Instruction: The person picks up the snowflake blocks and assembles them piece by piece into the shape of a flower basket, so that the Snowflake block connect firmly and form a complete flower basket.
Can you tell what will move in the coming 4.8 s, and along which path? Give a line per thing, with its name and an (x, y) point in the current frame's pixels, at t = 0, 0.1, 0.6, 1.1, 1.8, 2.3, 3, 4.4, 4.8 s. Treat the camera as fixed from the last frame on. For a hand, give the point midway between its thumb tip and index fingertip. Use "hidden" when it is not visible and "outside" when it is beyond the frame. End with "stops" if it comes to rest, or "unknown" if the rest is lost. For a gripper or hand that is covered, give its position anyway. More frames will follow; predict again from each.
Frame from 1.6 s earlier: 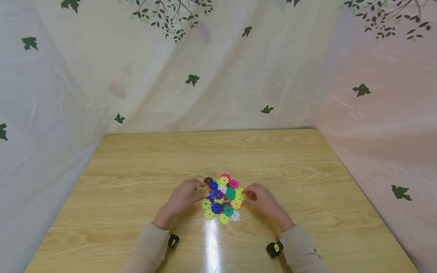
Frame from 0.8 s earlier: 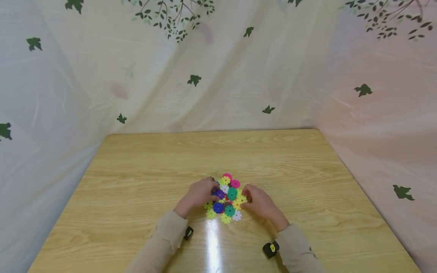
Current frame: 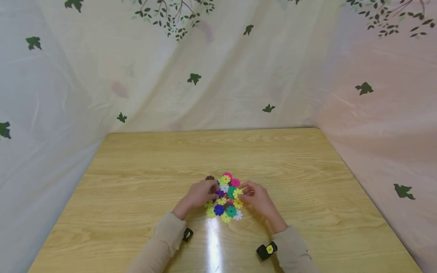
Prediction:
yellow snowflake block: (238, 193) (236, 193) (232, 195) (230, 197) (229, 196) (225, 194) (220, 193) (216, 187) (218, 188)
purple snowflake block: (221, 194) (221, 194) (225, 195) (224, 196) (222, 196) (218, 193) (213, 191) (209, 184) (211, 185)
green snowflake block: (231, 211) (231, 211) (231, 211) (231, 211) (231, 211) (231, 211) (231, 209) (226, 187) (227, 188)
left hand: (219, 196) (220, 196) (225, 196) (225, 197) (223, 198) (220, 194) (214, 193) (212, 187) (213, 188)
right hand: (239, 192) (239, 192) (236, 193) (234, 195) (232, 194) (230, 192) (230, 211) (224, 188) (224, 189)

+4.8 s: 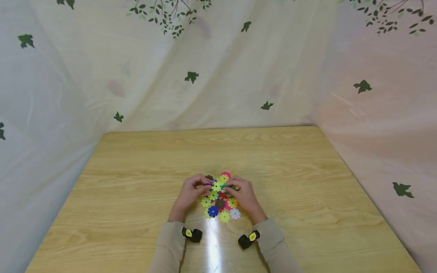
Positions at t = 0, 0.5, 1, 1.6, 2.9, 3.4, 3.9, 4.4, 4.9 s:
green snowflake block: (226, 187) (225, 186) (225, 185) (221, 187) (216, 190) (216, 191) (217, 192) (217, 195) (219, 196)
green snowflake block: (231, 190) (231, 190) (231, 190) (231, 190) (231, 191) (231, 191) (226, 189) (223, 190) (223, 192)

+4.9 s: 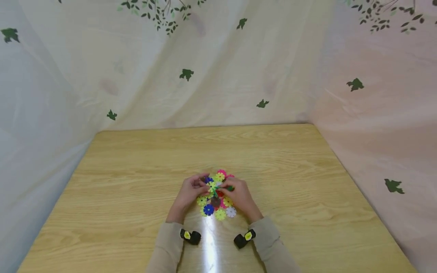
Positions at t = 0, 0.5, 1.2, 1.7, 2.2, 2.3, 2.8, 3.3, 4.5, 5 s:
green snowflake block: (214, 194) (214, 194) (210, 190) (209, 190) (208, 191) (208, 191) (207, 192) (210, 194) (212, 189) (203, 187)
green snowflake block: (218, 190) (217, 195) (213, 188) (212, 188) (211, 190) (211, 190) (212, 191) (214, 193) (215, 188) (206, 188)

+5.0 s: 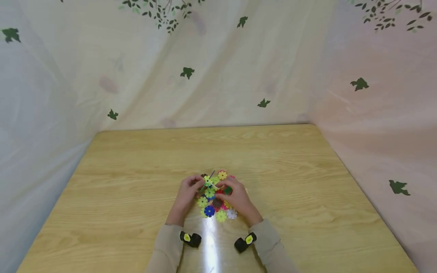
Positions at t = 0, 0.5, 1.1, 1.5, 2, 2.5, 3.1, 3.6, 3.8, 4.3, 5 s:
yellow snowflake block: (208, 181) (206, 179) (209, 182) (212, 184) (213, 186) (214, 186) (215, 182) (217, 178) (215, 180) stops
purple snowflake block: (212, 174) (209, 172) (212, 174) (216, 178) (219, 181) (219, 182) (222, 178) (224, 174) (222, 178) stops
green snowflake block: (204, 188) (201, 186) (203, 187) (205, 189) (207, 190) (208, 189) (209, 187) (211, 182) (209, 181) (204, 180) (204, 179)
green snowflake block: (207, 189) (206, 189) (204, 189) (207, 191) (210, 193) (210, 193) (212, 189) (215, 184) hidden hidden hidden
brown snowflake block: (217, 203) (217, 201) (223, 187) (221, 186) (222, 187) (221, 185) (223, 182) (225, 179) hidden hidden hidden
right hand: (216, 191) (218, 201) (224, 189) (223, 185) (221, 188) (222, 187) (223, 184) (226, 181) (223, 184) stops

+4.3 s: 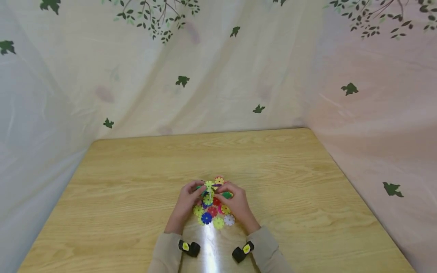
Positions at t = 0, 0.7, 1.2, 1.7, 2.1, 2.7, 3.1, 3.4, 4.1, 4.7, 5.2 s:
yellow snowflake block: (209, 186) (210, 185) (210, 184) (209, 185) (202, 183) (198, 182) (200, 184) (203, 188) (206, 191) stops
purple snowflake block: (217, 185) (218, 183) (218, 184) (217, 186) (211, 183) (206, 183) (207, 187) (209, 194) hidden hidden hidden
green snowflake block: (201, 187) (201, 186) (201, 185) (200, 184) (194, 182) (189, 182) (192, 183) (195, 185) (199, 187) stops
white snowflake block: (212, 194) (211, 193) (211, 193) (209, 193) (202, 191) (196, 192) (197, 193) (198, 196) stops
yellow snowflake block: (208, 199) (208, 199) (208, 199) (208, 199) (208, 199) (209, 199) (214, 192) (215, 189) (214, 190) stops
left hand: (207, 186) (209, 186) (208, 186) (208, 185) (201, 183) (196, 182) (197, 183) (199, 185) (202, 187) stops

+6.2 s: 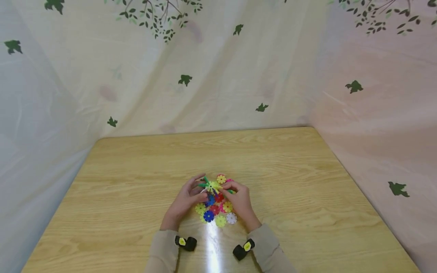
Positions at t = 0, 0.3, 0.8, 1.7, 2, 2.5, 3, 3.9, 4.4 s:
yellow snowflake block: (211, 187) (212, 185) (209, 188) (193, 180) (198, 185) (204, 192) (207, 193) stops
purple snowflake block: hidden (213, 193) (207, 191) (197, 188) (201, 193) hidden hidden hidden hidden
green snowflake block: (206, 180) (209, 177) (206, 181) (189, 175) (195, 179) (200, 186) (205, 186) stops
green snowflake block: (203, 185) (204, 181) (201, 184) (185, 179) (190, 182) (196, 188) (200, 189) stops
white snowflake block: (203, 190) (203, 186) (201, 189) (186, 183) (190, 188) (196, 193) stops
yellow snowflake block: (217, 188) (217, 189) (215, 190) (199, 182) (205, 189) (209, 196) (213, 199) stops
light blue snowflake block: (210, 200) (210, 200) (210, 200) (210, 201) (213, 196) (214, 190) stops
left hand: (207, 184) (203, 182) (206, 185) (191, 181) (195, 185) (201, 191) (204, 192) stops
right hand: (221, 189) (221, 189) (217, 193) (210, 202) (213, 196) (217, 189) (216, 192) stops

